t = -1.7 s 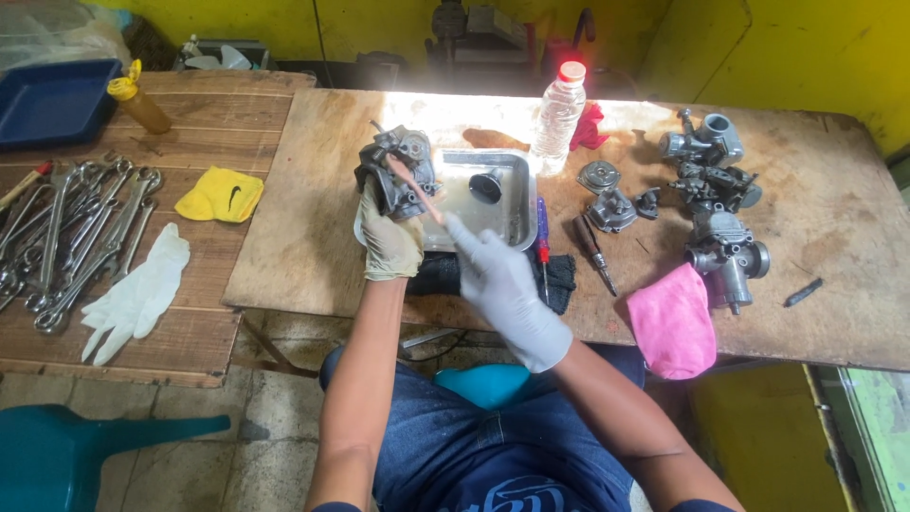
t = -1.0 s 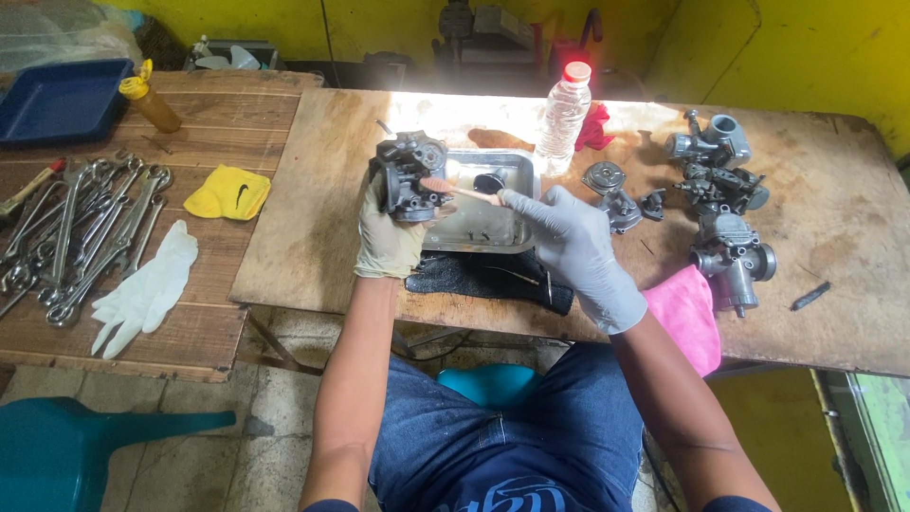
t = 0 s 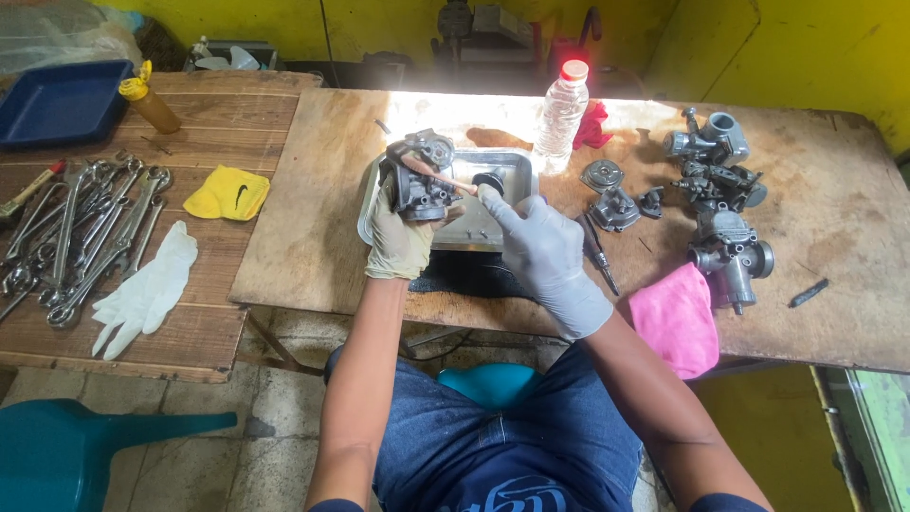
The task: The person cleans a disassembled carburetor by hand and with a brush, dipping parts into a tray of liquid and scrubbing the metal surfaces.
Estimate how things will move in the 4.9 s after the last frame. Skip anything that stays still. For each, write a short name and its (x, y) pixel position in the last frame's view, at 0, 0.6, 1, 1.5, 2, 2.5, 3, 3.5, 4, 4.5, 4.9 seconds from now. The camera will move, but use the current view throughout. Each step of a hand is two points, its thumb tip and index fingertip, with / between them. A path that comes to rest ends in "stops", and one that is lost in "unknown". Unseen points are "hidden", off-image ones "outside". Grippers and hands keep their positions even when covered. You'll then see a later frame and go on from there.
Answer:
grey metal carburetor body: (421, 176) (418, 169) (398, 169) (412, 176) (405, 182) (404, 182) (407, 184) (419, 195) (426, 198) (387, 175) (387, 179)
pink toothbrush: (448, 181) (462, 177) (475, 180) (441, 173) (465, 183) (459, 195) (454, 237) (475, 192) (475, 198) (482, 205) (478, 206)
left hand: (390, 174)/(415, 162) (397, 173)/(422, 159) (372, 171)/(401, 158) (381, 174)/(392, 165) (395, 176)/(398, 180) (399, 183)/(395, 178) (401, 181)/(400, 182) (423, 202)/(389, 163) (438, 205)/(398, 160) (388, 185)/(347, 148) (387, 186)/(346, 151)
right hand: (515, 223)/(480, 194) (535, 213)/(504, 196) (529, 221)/(507, 196) (483, 214)/(469, 195) (504, 221)/(494, 204) (507, 239)/(492, 218) (498, 269)/(482, 252) (526, 226)/(512, 211) (529, 231)/(505, 214) (513, 222)/(487, 213) (500, 231)/(503, 226)

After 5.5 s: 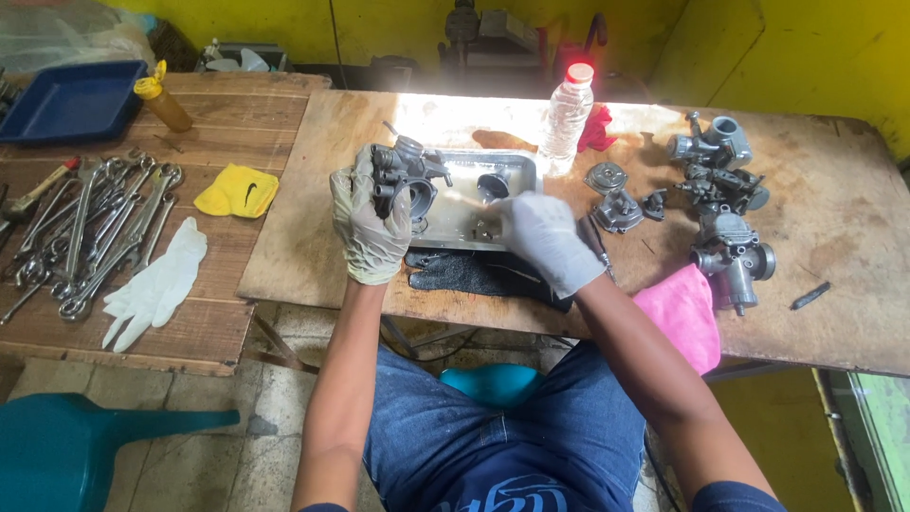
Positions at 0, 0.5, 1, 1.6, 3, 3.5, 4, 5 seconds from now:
grey metal carburetor body: (405, 176) (404, 183) (414, 189) (432, 195) (442, 208) (441, 209) (443, 210) (448, 215)
pink toothbrush: (481, 203) (510, 174) (466, 192) (461, 179) (476, 200) (472, 197) (471, 188) (485, 174)
left hand: (399, 185)/(367, 150) (408, 189)/(372, 151) (413, 201)/(382, 159) (448, 214)/(403, 165) (451, 227)/(421, 170) (451, 227)/(421, 168) (453, 229)/(422, 171) (455, 236)/(431, 172)
right hand: (497, 225)/(494, 220) (545, 198)/(533, 182) (510, 208)/(497, 198) (496, 203)/(483, 189) (531, 206)/(509, 190) (527, 190)/(502, 188) (525, 182)/(502, 182) (526, 157)/(514, 160)

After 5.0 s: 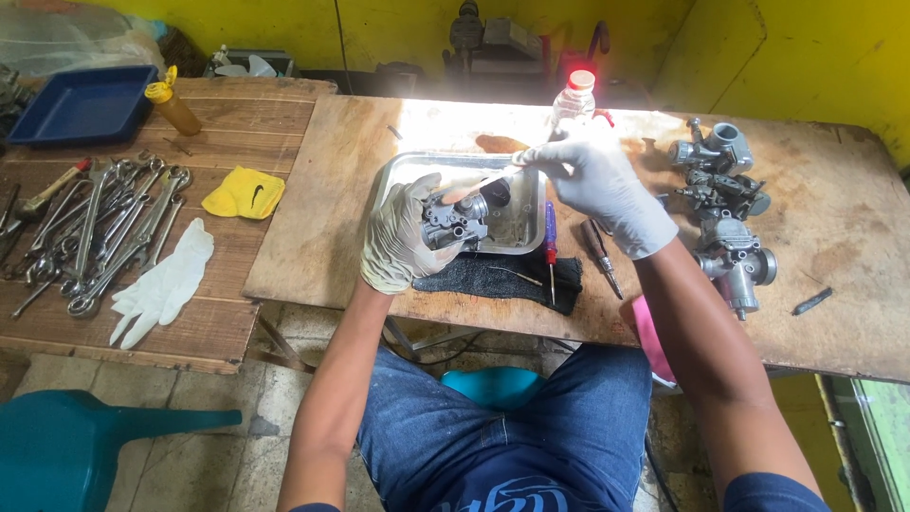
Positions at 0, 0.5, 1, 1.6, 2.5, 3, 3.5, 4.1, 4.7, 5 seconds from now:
grey metal carburetor body: (452, 219) (448, 220) (447, 220) (443, 222) (449, 225) (437, 217) (419, 207) stops
pink toothbrush: (489, 179) (484, 178) (481, 185) (485, 187) (501, 181) (478, 186) (473, 220) (492, 223) (501, 201) (490, 212)
left hand: (460, 240)/(437, 177) (458, 236)/(432, 172) (462, 238)/(424, 168) (459, 243)/(426, 175) (462, 245)/(436, 186) (446, 234)/(416, 181) (436, 224)/(392, 178) (438, 224)/(396, 177) (444, 218)/(407, 189) (445, 213)/(414, 184)
right hand: (530, 163)/(518, 166) (525, 170)/(512, 166) (532, 192)/(514, 183) (530, 181)/(515, 177) (543, 157)/(531, 158) (554, 172)/(502, 178) (533, 267)/(499, 238) (543, 250)/(521, 236) (549, 219)/(538, 207) (539, 228)/(525, 218)

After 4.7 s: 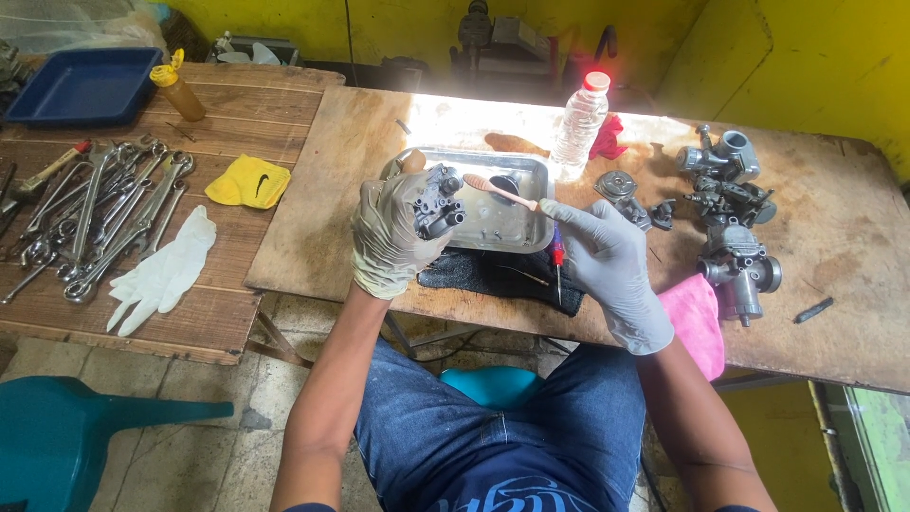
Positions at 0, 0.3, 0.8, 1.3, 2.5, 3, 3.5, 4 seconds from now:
grey metal carburetor body: (434, 202) (436, 202) (440, 205) (438, 208) (460, 210) (451, 207) (450, 198) (401, 170)
pink toothbrush: (513, 198) (501, 208) (494, 204) (488, 212) (492, 217) (501, 211) (482, 229) (515, 202)
left hand: (455, 212)/(421, 181) (458, 207)/(428, 177) (458, 210)/(430, 184) (455, 221)/(411, 175) (485, 207)/(455, 179) (462, 210)/(445, 182) (482, 218)/(446, 170) (426, 187)/(378, 145)
right hand: (561, 217)/(551, 204) (550, 226)/(536, 215) (548, 217)/(531, 210) (536, 229)/(522, 216) (549, 202)/(534, 205) (575, 204)/(532, 199) (556, 226)/(518, 221) (570, 221)/(542, 208)

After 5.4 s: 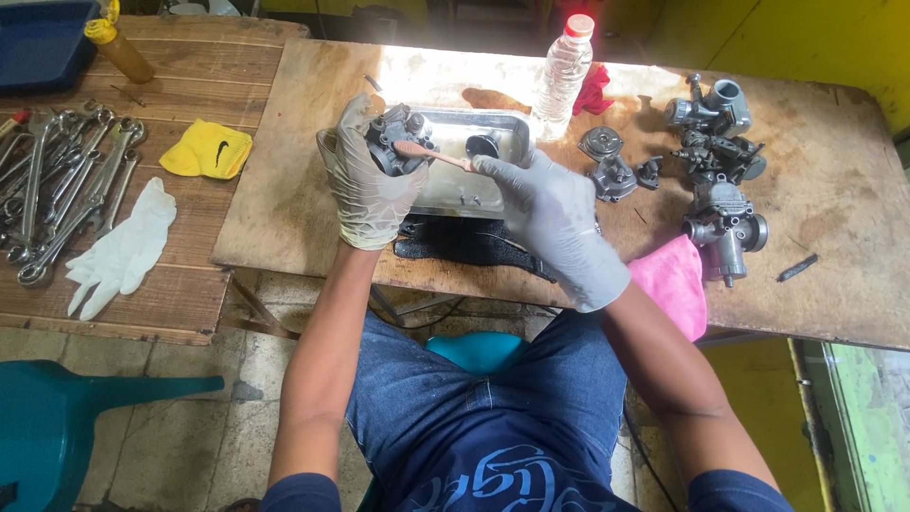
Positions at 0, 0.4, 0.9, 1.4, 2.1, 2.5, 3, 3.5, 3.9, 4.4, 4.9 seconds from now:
grey metal carburetor body: (398, 139) (400, 144) (396, 138) (399, 139) (398, 142) (397, 142) (416, 147) (406, 140) stops
pink toothbrush: (444, 158) (433, 167) (438, 159) (426, 163) (437, 165) (432, 170) (433, 182) (465, 161) (442, 117) (439, 114) (435, 105)
left hand: (403, 149)/(362, 97) (425, 168)/(366, 109) (417, 158)/(362, 102) (425, 158)/(370, 101) (426, 158)/(369, 103) (425, 159)/(367, 104) (431, 178)/(387, 108) (430, 163)/(372, 99) (441, 164)/(383, 99) (425, 163)/(370, 106) (432, 157)/(368, 91)
right hand: (497, 177)/(479, 164) (490, 192)/(462, 175) (498, 197)/(470, 171) (478, 210)/(448, 183) (487, 213)/(456, 184) (481, 220)/(447, 190) (485, 223)/(451, 197) (511, 203)/(487, 180) (431, 158)/(448, 148) (408, 156)/(423, 149) (422, 149)/(432, 145)

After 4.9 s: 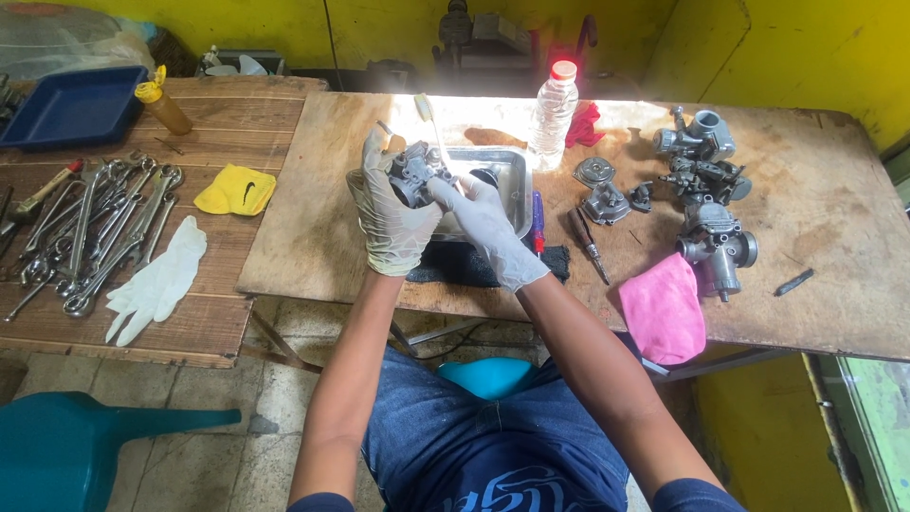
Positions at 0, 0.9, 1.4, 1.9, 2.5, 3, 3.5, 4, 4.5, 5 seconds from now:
grey metal carburetor body: (418, 175) (434, 166) (431, 167) (427, 171) (436, 176) (435, 183) (429, 187) (410, 177) (387, 165) (385, 160)
pink toothbrush: (438, 144) (442, 122) (435, 121) (431, 126) (438, 129) (430, 136) (429, 142) (472, 181) (473, 170) (433, 171)
left hand: (436, 189)/(378, 134) (431, 201)/(369, 121) (411, 177)/(354, 123) (405, 173)/(352, 128) (427, 182)/(382, 141) (447, 225)/(405, 158) (439, 231)/(423, 191) (430, 206)/(388, 169) (422, 176)/(379, 161) (424, 170)/(374, 170)
right hand: (426, 183)/(437, 179) (449, 156)/(453, 167) (442, 157)/(454, 171) (426, 167)/(441, 164) (448, 161)/(459, 164) (451, 164)/(459, 164) (444, 174)/(458, 181) (471, 187)/(472, 173) (503, 201)/(487, 179) (479, 209)/(457, 180)

